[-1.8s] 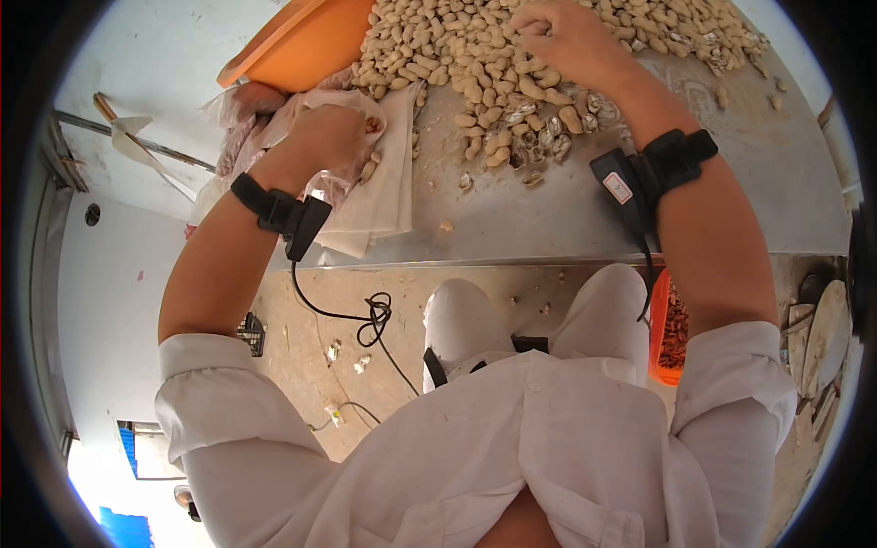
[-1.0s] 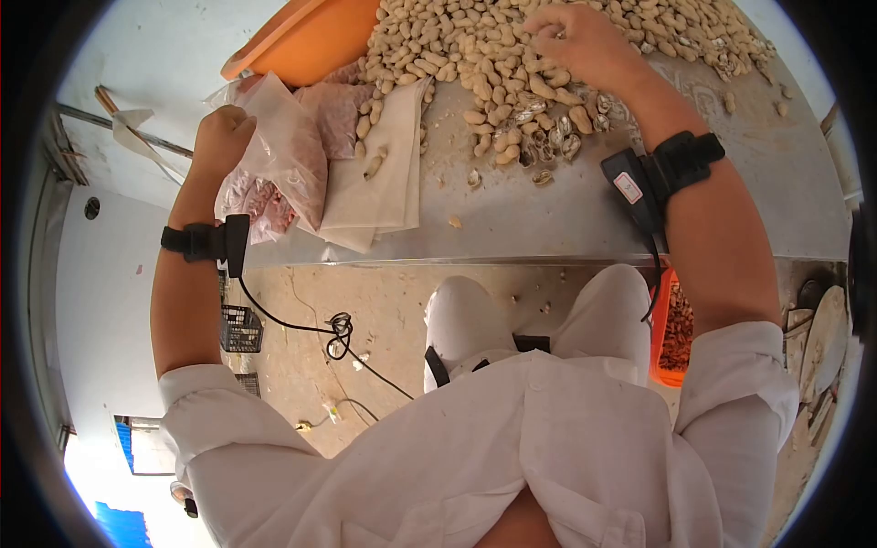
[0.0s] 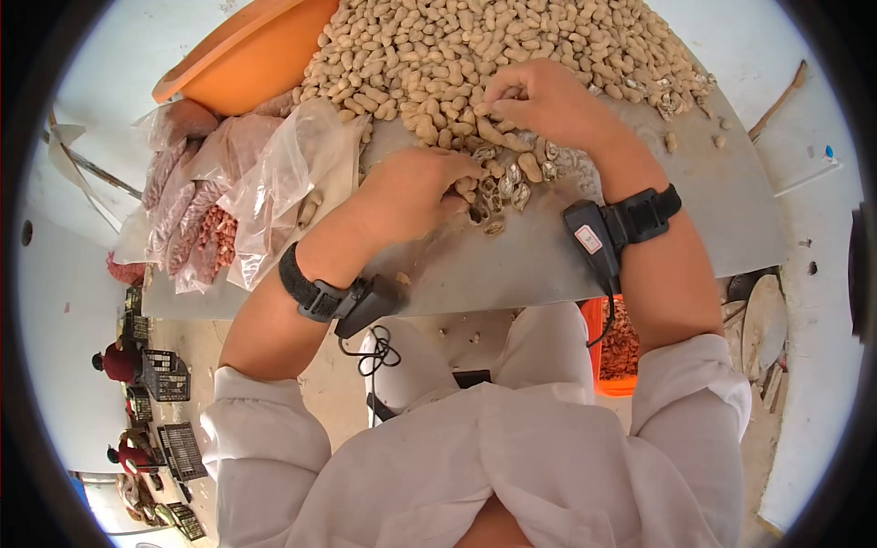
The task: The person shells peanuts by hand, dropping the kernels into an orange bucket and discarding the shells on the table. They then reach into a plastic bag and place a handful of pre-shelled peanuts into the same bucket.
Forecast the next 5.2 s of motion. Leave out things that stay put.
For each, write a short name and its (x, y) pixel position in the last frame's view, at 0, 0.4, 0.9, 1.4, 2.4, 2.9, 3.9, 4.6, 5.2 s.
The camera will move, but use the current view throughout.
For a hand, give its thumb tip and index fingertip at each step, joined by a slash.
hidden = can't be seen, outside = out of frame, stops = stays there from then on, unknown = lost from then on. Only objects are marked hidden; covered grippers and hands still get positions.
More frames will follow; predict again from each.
peanut pod: hidden (452, 127) (432, 143) (422, 115) (426, 137) (432, 132) (421, 121) (420, 130) (427, 131)
left hand: (456, 203)/(476, 172) (440, 171)/(449, 147) (437, 152)/(432, 140) (419, 124)/(431, 121) (426, 132)/(435, 130) (428, 130)/(437, 132) (409, 125)/(424, 112) (427, 137)/(417, 142) (422, 128)/(429, 135)
right hand: (499, 108)/(496, 100) (469, 125)/(468, 126) (440, 138)/(443, 130) (440, 125)/(439, 118) (429, 137)/(409, 124) (439, 135)/(421, 125) (434, 120)/(409, 112) (426, 126)/(416, 125) (428, 117)/(427, 119)

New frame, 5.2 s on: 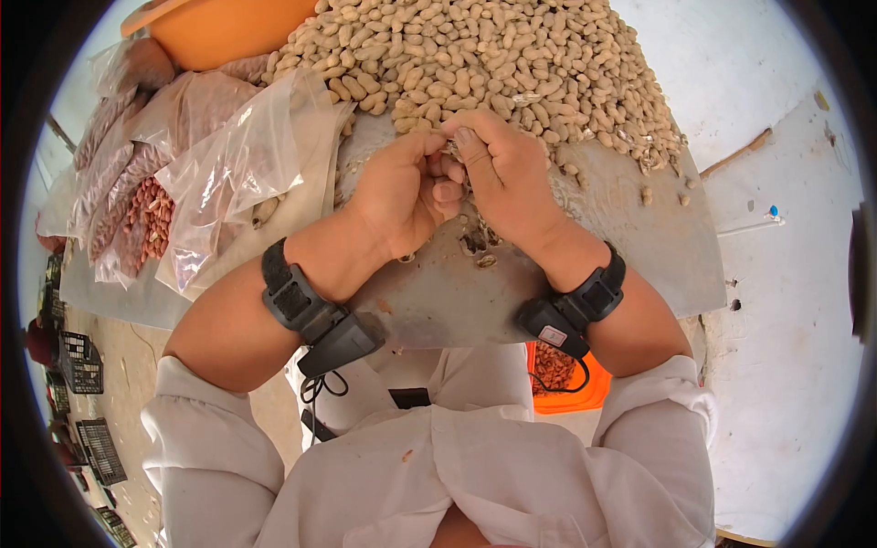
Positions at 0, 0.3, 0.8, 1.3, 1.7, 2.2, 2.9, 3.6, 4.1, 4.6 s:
peanut pod: hidden hidden hidden (468, 150) (458, 129) (454, 138) (462, 122) (456, 137) (489, 135) hidden
left hand: (439, 139)/(448, 149) (443, 143)/(460, 149) (419, 125)/(439, 122) (456, 140)/(463, 128) (454, 129)/(458, 121) (450, 135)/(450, 136) (442, 119)/(451, 117) (425, 121)/(439, 140) (419, 109)/(438, 122) (417, 239)/(416, 224)
right hand: (462, 132)/(454, 133) (468, 128)/(454, 126) (465, 181)/(473, 163) (474, 146)/(458, 136) (466, 148)/(452, 132) (461, 149)/(452, 142) (473, 125)/(456, 131) (458, 148)/(451, 127) (477, 149)/(468, 135) (475, 180)/(460, 173)

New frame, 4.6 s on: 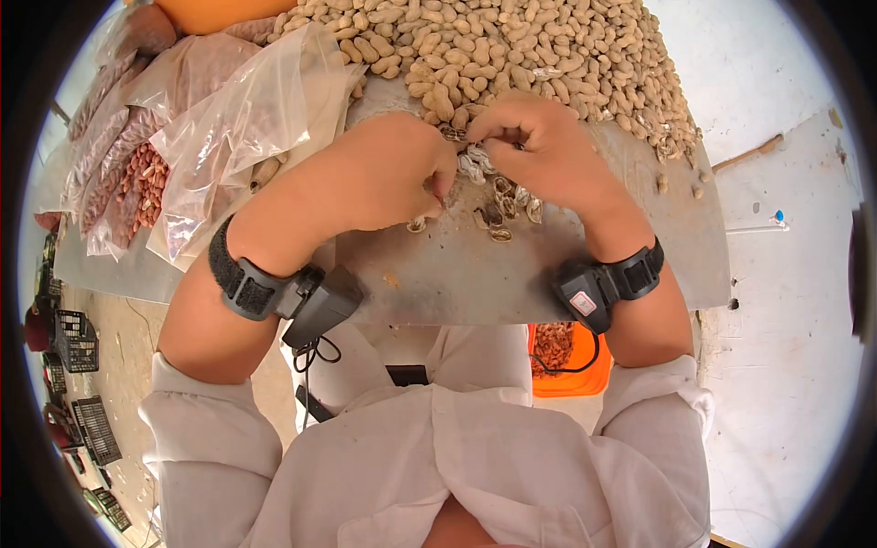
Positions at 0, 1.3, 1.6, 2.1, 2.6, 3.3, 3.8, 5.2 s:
peanut pod: hidden (493, 96) (487, 90) (477, 92) (479, 94) (464, 87) (499, 138) hidden
handful of red peanut kernels: hidden hidden (424, 99) (425, 104) (432, 108) (433, 118) (401, 98) (425, 98)
left hand: (430, 208)/(429, 192) (460, 96)/(472, 84) (477, 96)/(485, 85) (476, 99)/(476, 101) (470, 103)/(472, 105) (438, 85)/(452, 99) (412, 62)/(440, 73) (480, 97)/(482, 91)
right hand: (495, 148)/(479, 140) (507, 104)/(508, 82) (498, 103)/(497, 85) (486, 111)/(478, 116) (490, 110)/(502, 126) (476, 108)/(466, 97) (515, 111)/(512, 105) (493, 99)/(478, 70)

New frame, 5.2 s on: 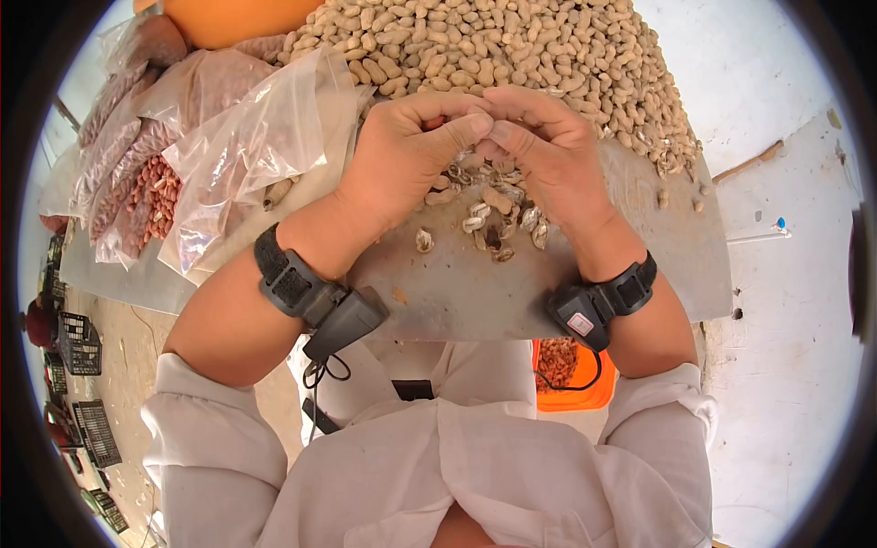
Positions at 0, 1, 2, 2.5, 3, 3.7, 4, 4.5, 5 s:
peanut pod: (486, 127) (482, 124) (509, 162) hidden hidden hidden hidden hidden hidden
peanut pod: hidden hidden hidden hidden (489, 113) (484, 122) (486, 111) (513, 100) (476, 120)
handful of red peanut kernels: (433, 123) (431, 124) hidden hidden (431, 119) (435, 125) (434, 125) (441, 136) (447, 145)
left hand: (485, 123)/(487, 116) (474, 113)/(473, 120) (458, 124)/(479, 124) (454, 104)/(476, 104) (474, 114)/(480, 109) (477, 125)/(472, 130) (477, 113)/(480, 118) (479, 118)/(485, 125) (452, 102)/(469, 130)
right hand: (497, 124)/(483, 95) (491, 133)/(480, 99) (528, 134)/(513, 109) (484, 161)/(479, 154) (498, 123)/(495, 111) (485, 139)/(482, 130) (495, 127)/(491, 120) (531, 102)/(516, 95) (495, 130)/(487, 115)

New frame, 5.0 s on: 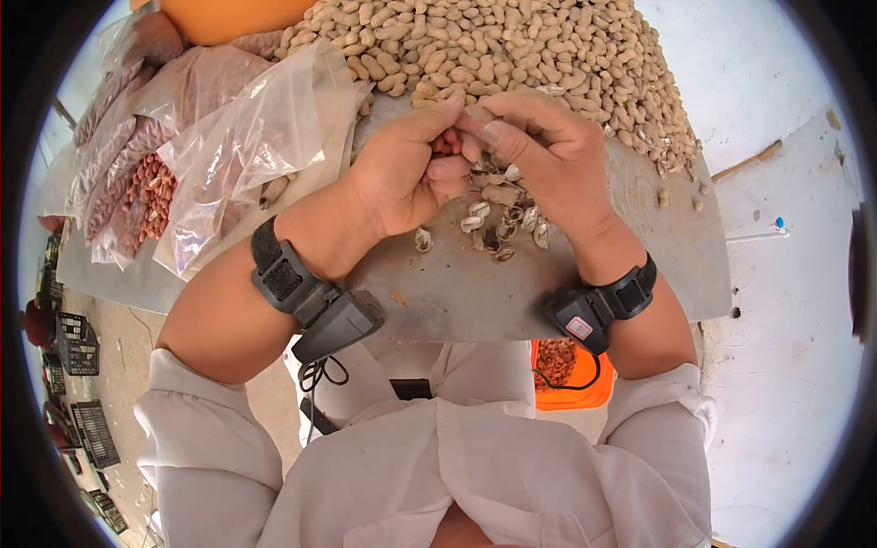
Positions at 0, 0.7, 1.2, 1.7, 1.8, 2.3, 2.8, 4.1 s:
peanut pod: hidden hidden (484, 130) (498, 118) (496, 116) (510, 125) (498, 112) (490, 117)
handful of red peanut kernels: (447, 142) (437, 127) (430, 115) (436, 120) (436, 119) (447, 135) hidden hidden
left hand: (452, 98)/(470, 127) (405, 52)/(431, 71) (480, 113)/(485, 111) (485, 123)/(490, 117) (485, 121)/(487, 118) (490, 144)/(490, 144) (477, 107)/(482, 109) (466, 102)/(475, 114)
right hand: (497, 127)/(489, 111) (453, 199)/(441, 186) (490, 132)/(487, 113) (503, 117)/(490, 105) (503, 115)/(487, 105) (513, 120)/(498, 113) (505, 124)/(493, 99) (511, 119)/(503, 98)

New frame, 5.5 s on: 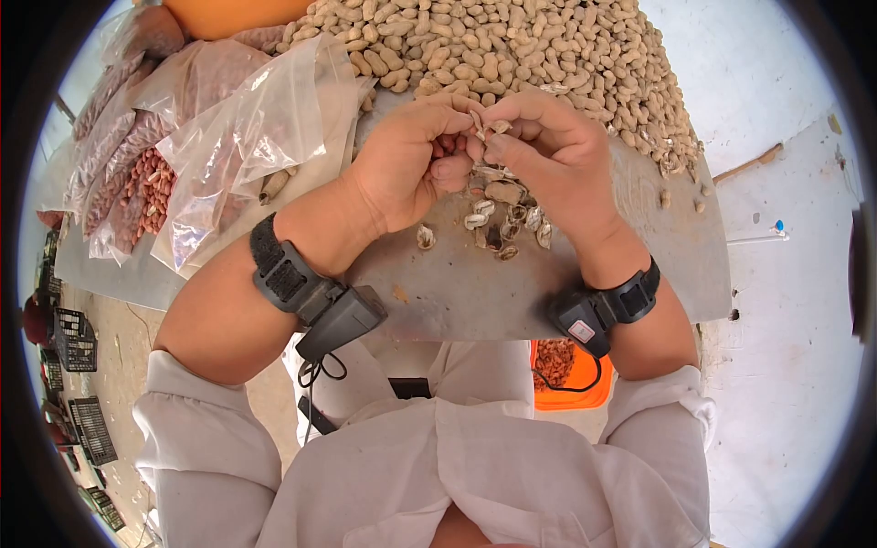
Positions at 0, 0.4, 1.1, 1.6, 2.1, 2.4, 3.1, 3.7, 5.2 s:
peanut pod: (492, 126) (489, 128) (483, 139) (483, 140) (484, 145) (483, 147) (483, 148) (500, 120) hidden
left hand: (462, 117)/(482, 117) (463, 117)/(479, 124) (468, 126)/(482, 131) (469, 127)/(482, 134) (472, 131)/(485, 140) (471, 134)/(487, 144) (471, 136)/(487, 145) (481, 109)/(489, 116) (456, 82)/(479, 93)
right hand: (495, 138)/(490, 118) (490, 141)/(485, 123) (489, 158)/(478, 134) (488, 158)/(479, 136) (487, 163)/(480, 141) (486, 165)/(481, 146) (487, 166)/(481, 148) (502, 132)/(497, 114) (558, 184)/(566, 175)

